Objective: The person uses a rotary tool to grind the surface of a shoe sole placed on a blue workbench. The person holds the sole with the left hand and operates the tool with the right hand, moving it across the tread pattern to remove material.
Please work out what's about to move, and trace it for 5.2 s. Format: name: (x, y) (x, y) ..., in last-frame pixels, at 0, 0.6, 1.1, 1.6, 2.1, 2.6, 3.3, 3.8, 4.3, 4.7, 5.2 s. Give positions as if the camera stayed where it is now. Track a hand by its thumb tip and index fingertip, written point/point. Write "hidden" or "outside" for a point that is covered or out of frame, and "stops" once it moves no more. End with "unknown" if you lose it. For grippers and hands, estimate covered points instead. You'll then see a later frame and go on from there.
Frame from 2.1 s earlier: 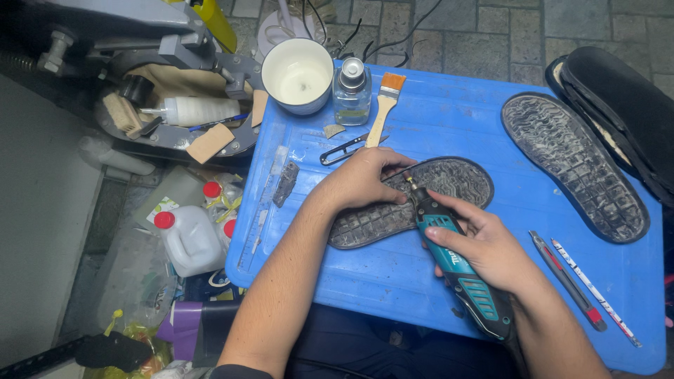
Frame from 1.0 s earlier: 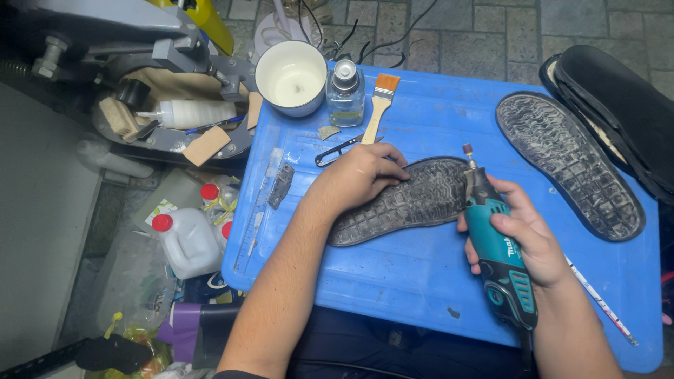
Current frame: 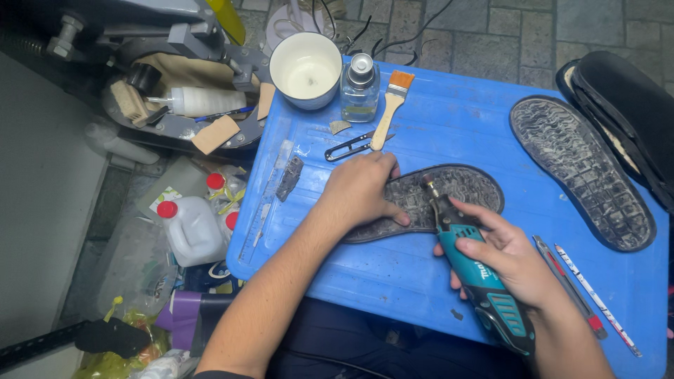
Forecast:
teal rotary tool: (478, 272) (470, 272) (468, 270) (464, 266) (466, 267) (480, 279) (490, 286) (489, 280) (485, 284) (481, 272) (485, 273)
left hand: (406, 226)/(391, 176) (415, 226)/(413, 176) (415, 227)/(413, 175) (415, 226)/(413, 173) (415, 225)/(413, 172) stops
right hand: (460, 243)/(449, 202) (444, 240)/(439, 204) (443, 239)/(437, 202) (439, 240)/(433, 201) (441, 239)/(434, 199) (451, 245)/(446, 210) (458, 252)/(454, 218) (458, 245)/(453, 214) (453, 253)/(446, 220) (449, 239)/(445, 205) (454, 238)/(448, 205)

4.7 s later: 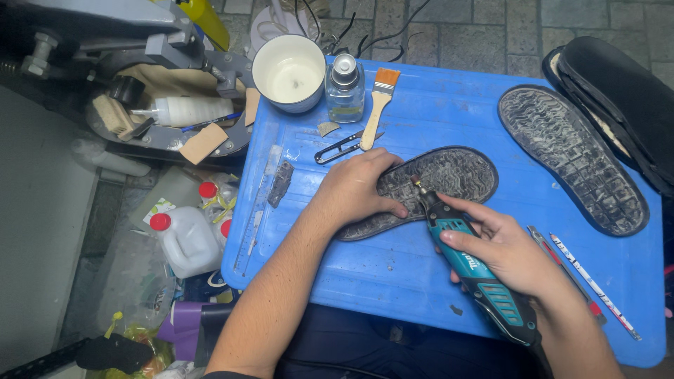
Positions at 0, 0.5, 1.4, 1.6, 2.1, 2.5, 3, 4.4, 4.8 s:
teal rotary tool: (474, 265) (478, 266) (494, 254) (512, 239) (508, 236) (502, 235) (500, 235) (485, 254) (488, 255)
black rubber shoe sole: (415, 194) (414, 193) (418, 193) (413, 193) (412, 201) (413, 197) (415, 196) (402, 183) (403, 184)
left hand: (405, 219)/(400, 166) (403, 219)/(401, 165) (406, 189)/(405, 162) (403, 175)/(410, 167) (392, 175)/(398, 169) (408, 175)/(413, 160) (429, 171)/(427, 159) (420, 206)/(427, 137) (419, 207)/(426, 140)
right hand: (439, 235)/(435, 200) (445, 233)/(437, 200) (480, 220)/(473, 182) (524, 203)/(508, 169) (525, 198)/(503, 181) (513, 198)/(497, 184) (509, 197)/(496, 186) (464, 221)/(458, 187) (463, 225)/(457, 191)

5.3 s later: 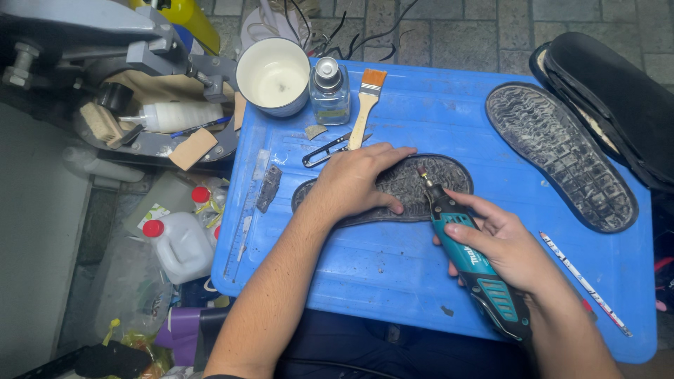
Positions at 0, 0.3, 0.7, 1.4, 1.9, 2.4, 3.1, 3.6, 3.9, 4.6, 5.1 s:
teal rotary tool: (474, 261) (473, 261) (468, 261) (460, 261) (466, 269) (461, 267) (455, 255) (463, 266) (466, 267) (457, 261) (458, 264)
left hand: (400, 216)/(413, 149) (400, 215)/(412, 149) (400, 214)/(410, 148) (399, 216)/(409, 150) (398, 218)/(406, 150) (400, 217)/(408, 148) (399, 216)/(404, 145) (399, 209)/(401, 137) stops
right hand: (447, 225)/(443, 193) (448, 229)/(441, 193) (444, 232)/(437, 197) (437, 227)/(432, 194) (441, 237)/(435, 204) (434, 235)/(428, 202) (432, 222)/(428, 189) (434, 234)/(426, 204) (434, 233)/(429, 206) (428, 231)/(420, 198) (431, 235)/(423, 202)

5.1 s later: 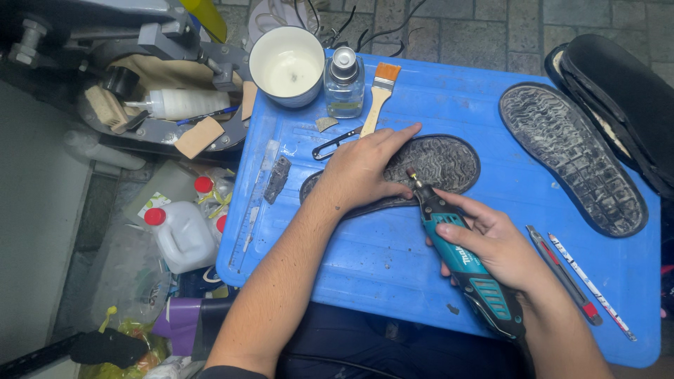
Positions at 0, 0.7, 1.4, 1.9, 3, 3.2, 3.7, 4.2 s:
teal rotary tool: (467, 260) (498, 238) (507, 226) (506, 222) (526, 221) (527, 220) (531, 215) (538, 217)
black rubber shoe sole: (391, 177) (389, 175) (394, 176) (394, 180) (402, 183) (404, 183) (407, 163) (409, 194)
left hand: (409, 199)/(418, 125) (407, 178)/(417, 130) (422, 182)/(413, 161) (397, 166)/(404, 151) (457, 213)/(454, 165) (450, 207)/(435, 150) (412, 142)/(398, 126) (441, 179)/(461, 155)
right hand: (440, 229)/(432, 196) (498, 204)/(475, 170) (524, 193)/(499, 163) (526, 187)/(504, 161) (571, 182)/(539, 164) (571, 183)/(540, 163) (579, 178)/(546, 156) (586, 180)/(550, 162)

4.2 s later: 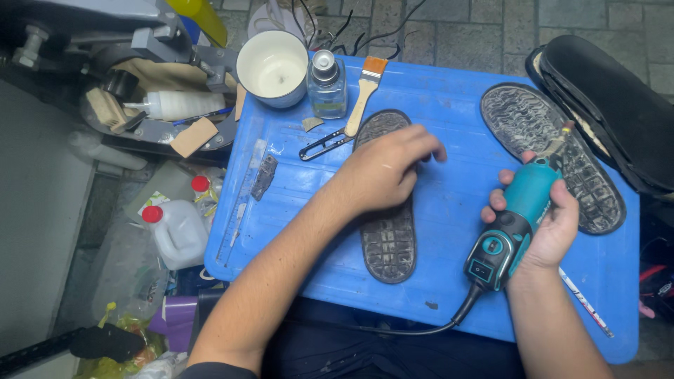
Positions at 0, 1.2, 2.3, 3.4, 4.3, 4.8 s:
teal rotary tool: (516, 219) (487, 237) (478, 257) (463, 251) (461, 250) (451, 249)
black rubber shoe sole: (385, 196) (393, 208) (389, 210) (416, 214) stops
left hand: (417, 181)/(436, 157) (396, 182)/(396, 168) (390, 180)/(397, 165) (392, 191)/(378, 140) (390, 194)/(376, 131) (392, 196)/(379, 131)
right hand: (562, 181)/(529, 164) (476, 200)/(477, 164) (449, 216)/(448, 187) (427, 213)/(438, 181) (421, 215)/(436, 178) (413, 223)/(420, 182)

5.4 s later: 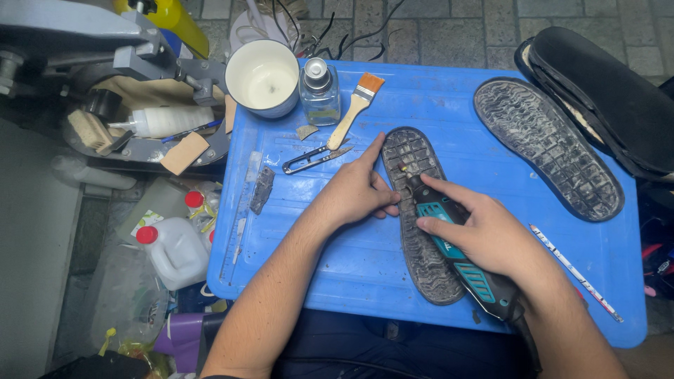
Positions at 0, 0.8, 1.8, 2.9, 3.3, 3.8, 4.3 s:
teal rotary tool: (458, 245) (503, 212) (471, 261) (456, 257) (452, 256) (449, 260) (446, 259)
black rubber shoe sole: (424, 215) (426, 209) (392, 192) (406, 181) stops
left hand: (396, 198)/(378, 132) (400, 204)/(380, 132) (388, 226)/(362, 173) (384, 211)/(385, 158) (382, 211)/(384, 159) (384, 212)/(387, 156) (388, 212)/(385, 162)
right hand: (419, 226)/(420, 183) (497, 180)/(492, 135) (446, 230)/(431, 195) (431, 226)/(419, 188) (427, 225)/(418, 187) (424, 235)/(413, 192) (421, 232)/(415, 189)

